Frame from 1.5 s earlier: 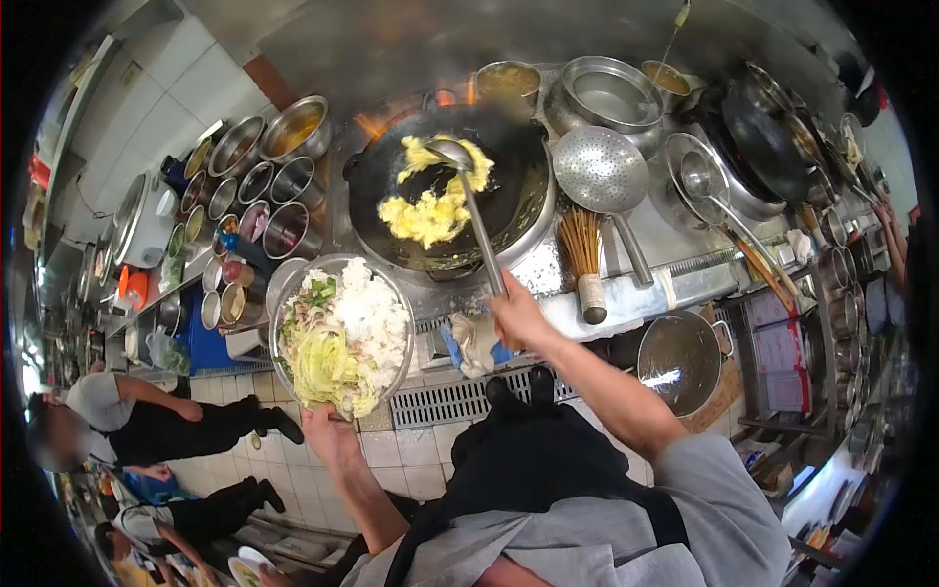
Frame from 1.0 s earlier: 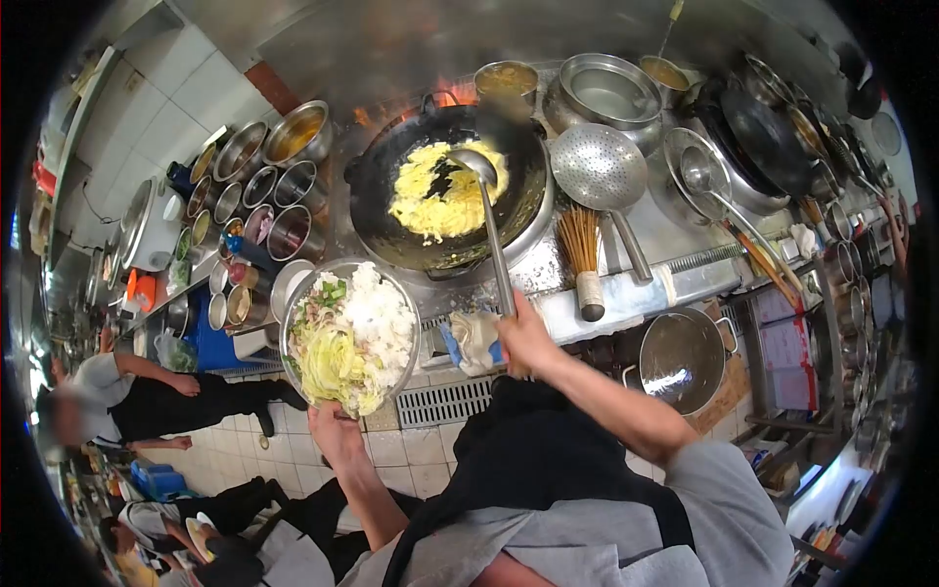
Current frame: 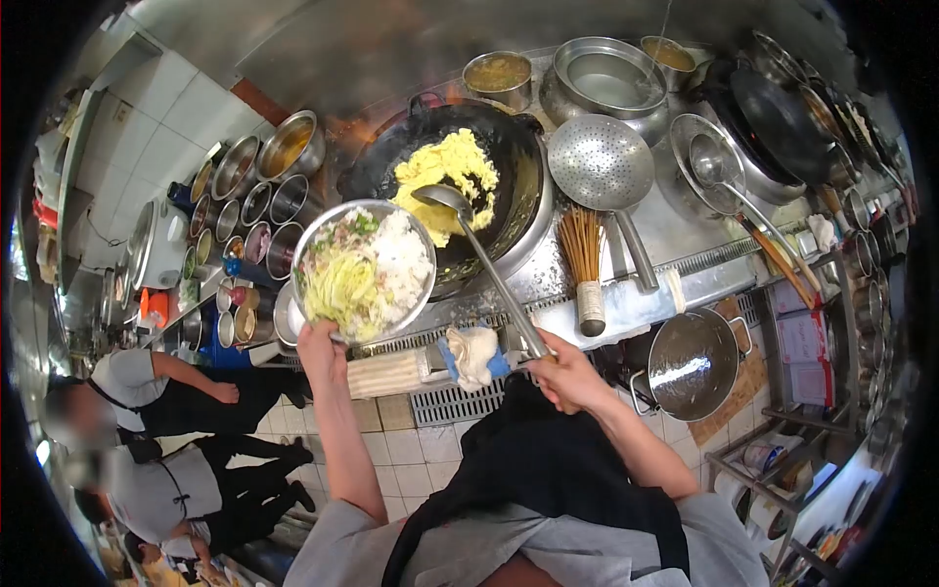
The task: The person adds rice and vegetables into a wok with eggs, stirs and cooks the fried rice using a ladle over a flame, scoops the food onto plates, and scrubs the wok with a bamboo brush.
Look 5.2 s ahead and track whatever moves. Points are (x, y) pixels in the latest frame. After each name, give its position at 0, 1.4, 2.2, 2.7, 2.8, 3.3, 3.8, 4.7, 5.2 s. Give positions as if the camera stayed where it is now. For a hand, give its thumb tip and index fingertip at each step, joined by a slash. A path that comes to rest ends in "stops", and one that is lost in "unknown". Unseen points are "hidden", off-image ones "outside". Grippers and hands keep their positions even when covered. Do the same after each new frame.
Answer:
long steel ladle with wooden grip: (490, 271) (551, 88) (485, 245) (482, 228) (482, 224) (479, 209) (474, 151) (464, 230) (474, 261)
steel mixing bowl: (364, 271) (440, 196) (358, 584) outside outside outside hidden hidden hidden
left hand: (331, 324)/(326, 311) (425, 233)/(424, 227) outside unknown
right hand: (532, 366)/(528, 329) (613, 273)/(615, 213) (522, 317)/(526, 297) unknown

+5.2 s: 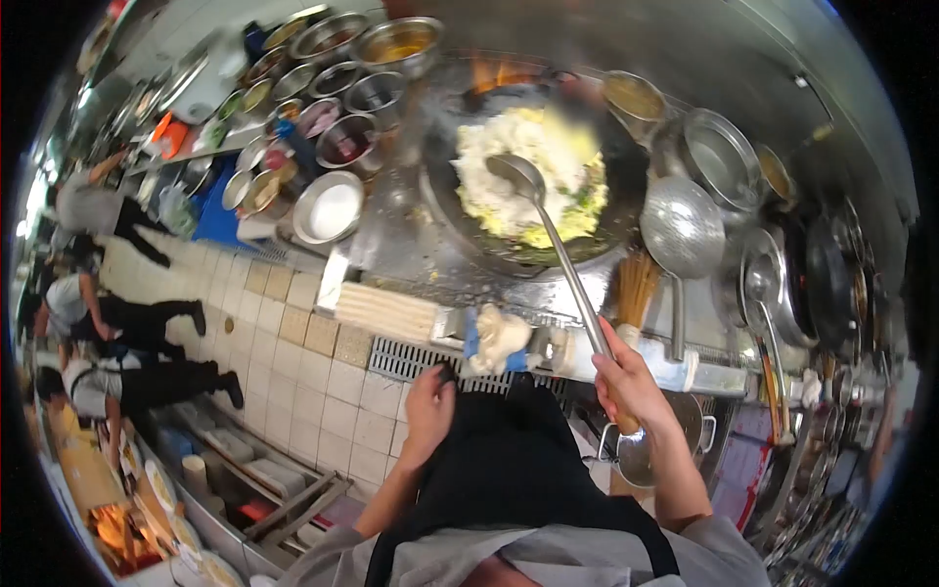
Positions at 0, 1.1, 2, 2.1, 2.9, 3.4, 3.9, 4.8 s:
long steel ladle with wooden grip: (562, 258) (583, 253) (582, 317) (575, 325) (570, 246) (560, 263) (570, 285) (593, 237)
black wok: (534, 173) (534, 173) (518, 217) (518, 209) (534, 171) stops
crumpled cream cloth: (499, 338) (475, 325) (481, 331) (485, 313) (460, 273) (394, 309) stops
blue cloth: (491, 352) (491, 352) (491, 352) (491, 352) (491, 352) (491, 352) (492, 341) (593, 327)
left hand: (448, 386)/(443, 370) (477, 313)/(487, 310) (483, 309)/(489, 296) (485, 291)/(493, 286) (458, 252)/(468, 256) (485, 371)/(472, 313) (467, 333)/(496, 334) (628, 329)/(617, 341)
right hand: (595, 361)/(598, 324) (605, 382)/(617, 337) (630, 457)/(638, 403) (620, 445)/(626, 392) (587, 339)/(597, 293) (576, 326)/(588, 298) (483, 417)/(483, 370) (570, 409)/(573, 411)

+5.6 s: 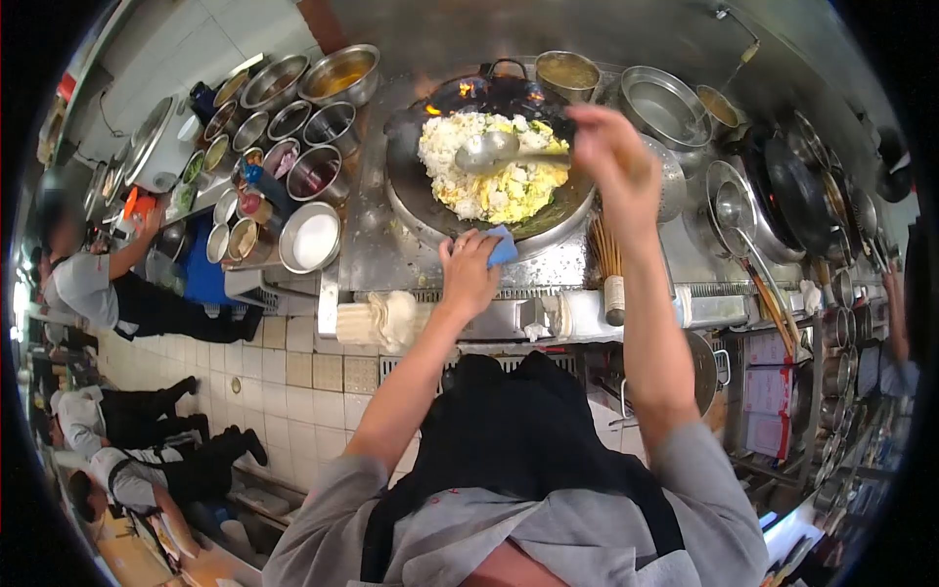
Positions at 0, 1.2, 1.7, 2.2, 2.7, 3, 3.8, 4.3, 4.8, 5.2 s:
long steel ladle with wooden grip: (540, 156) (562, 154) (527, 130) (534, 106) (538, 95) (562, 104) (487, 101) (498, 80) (496, 126) (476, 121)
black wok: (491, 161) (492, 197) (489, 188) (489, 179) (485, 152) (490, 152) (488, 154) (488, 152) (485, 154) (479, 154)
blue cloth: (497, 245) (500, 285) (492, 293) (485, 300) (469, 248) stops
left hand: (495, 262)/(495, 237) (517, 286)/(491, 292) (507, 296)/(480, 299) (501, 305)/(483, 309) (480, 250)/(461, 250) (479, 247)/(466, 241) (488, 251)/(472, 246) (484, 249)/(473, 244) stops
right hand: (577, 140)/(579, 150) (642, 8)/(648, 34) outside outside unknown

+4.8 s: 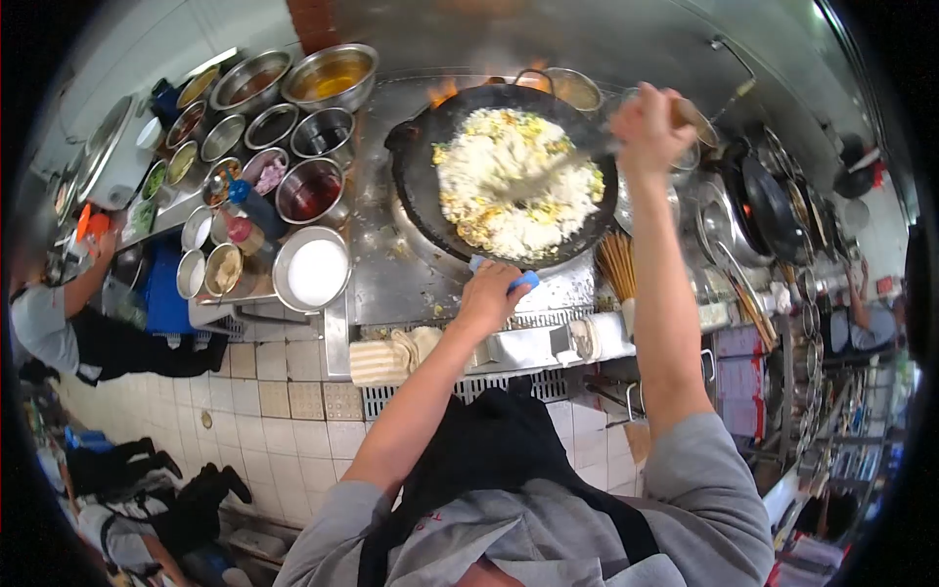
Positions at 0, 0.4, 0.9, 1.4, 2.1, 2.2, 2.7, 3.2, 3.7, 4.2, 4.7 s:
long steel ladle with wooden grip: (572, 164) (559, 159) (628, 162) (651, 200) (681, 156) (669, 171) (727, 135) (650, 171) (610, 135) (560, 127) (632, 163)
black wok: (505, 176) (502, 178) (524, 183) (550, 231) (538, 268) (557, 250) (529, 186) (521, 177) stops
blue cloth: (519, 279) (520, 280) (526, 283) (563, 328) (553, 389) (572, 349) (527, 289) (523, 280) stops
left hand: (526, 286)/(516, 278) (528, 287)/(515, 280) (533, 286)/(518, 283) (578, 330)/(553, 337) (566, 381)/(540, 387) (586, 350)/(555, 360) (541, 291)/(518, 293) (533, 281)/(513, 281) stops
right hand: (649, 81)/(641, 109) (602, 103)/(602, 132) (704, 73)/(707, 111) (740, 86)/(740, 112) (793, 58)/(783, 75) (775, 57)/(764, 76) unknown

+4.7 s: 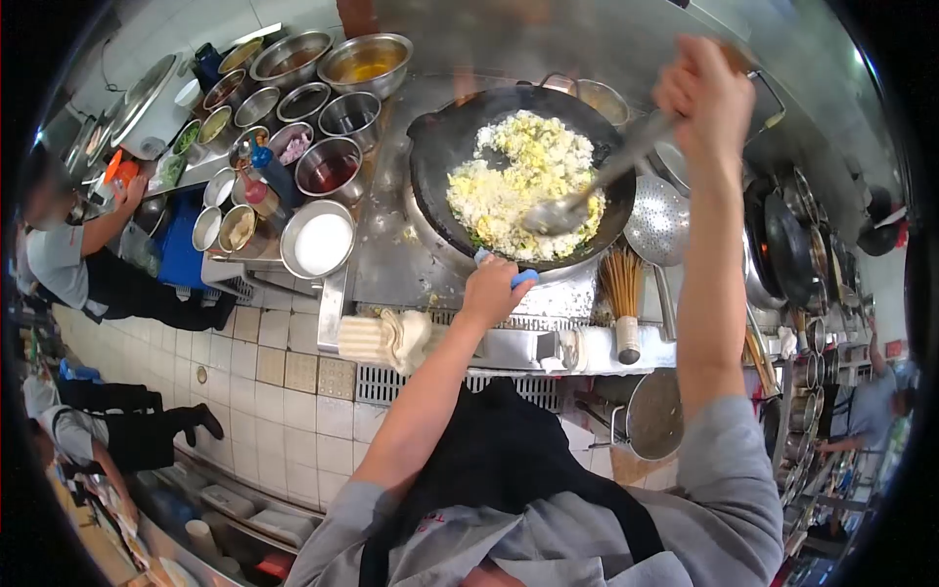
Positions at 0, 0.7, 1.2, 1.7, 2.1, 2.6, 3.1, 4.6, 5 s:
long steel ladle with wooden grip: (619, 164) (579, 148) (634, 197) (591, 156) (600, 142) (562, 181) (577, 121) (648, 164) (655, 161)
black wok: (522, 178) (528, 181) (534, 180) (526, 180) (530, 177) (518, 178) (524, 175) (526, 260) (527, 237)
blue cloth: (521, 277) (523, 277) (524, 277) (525, 277) (524, 278) (522, 276) (522, 276) (516, 387) (518, 364)
left hand: (532, 281)/(511, 281) (534, 287)/(515, 282) (533, 283)/(512, 281) (533, 286)/(515, 282) (531, 282)/(512, 278) (532, 284)/(514, 279) (531, 283)/(512, 279) (530, 388)/(503, 387) (530, 373)/(504, 373)
right hand: (663, 43)/(679, 71) (656, 78)/(650, 101) (708, 108)/(703, 155) (635, 83)/(635, 110) (608, 28)/(615, 58) (581, 120)/(594, 146) (621, 15)/(622, 40) (781, 99)/(770, 117) (770, 82)/(764, 103)

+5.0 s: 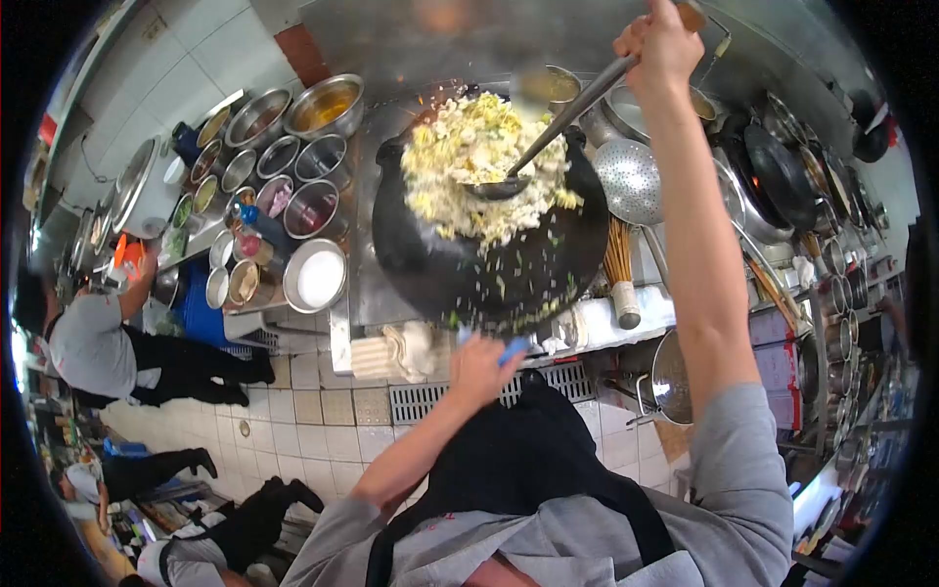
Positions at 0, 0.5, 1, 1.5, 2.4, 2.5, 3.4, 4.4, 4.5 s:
long steel ladle with wooden grip: (568, 117) (572, 90) (555, 107) (564, 142) (550, 137) (584, 153) (572, 113) (589, 76) (600, 95)
black wok: (490, 227) (492, 202) (489, 171) (492, 172) (502, 176) (501, 176) (499, 246) (487, 178) (488, 177)
blue cloth: (509, 349) (505, 315) (492, 267) (494, 266) (500, 267) (500, 266) (524, 364) (492, 269) (491, 269)
left hand: (522, 356)/(498, 360) (518, 321)/(491, 332) (501, 272)/(483, 273) (502, 269)/(484, 271) (509, 270)/(491, 270) (508, 269)/(491, 270) (536, 355)/(513, 366) (505, 277)/(483, 283) (501, 272)/(481, 277)
right hand: outside/(654, 19) outside (593, 18)/(596, 43) (596, 49)/(604, 86) (579, 55)/(583, 84) (619, 62)/(625, 99) outside/(671, 16) unknown

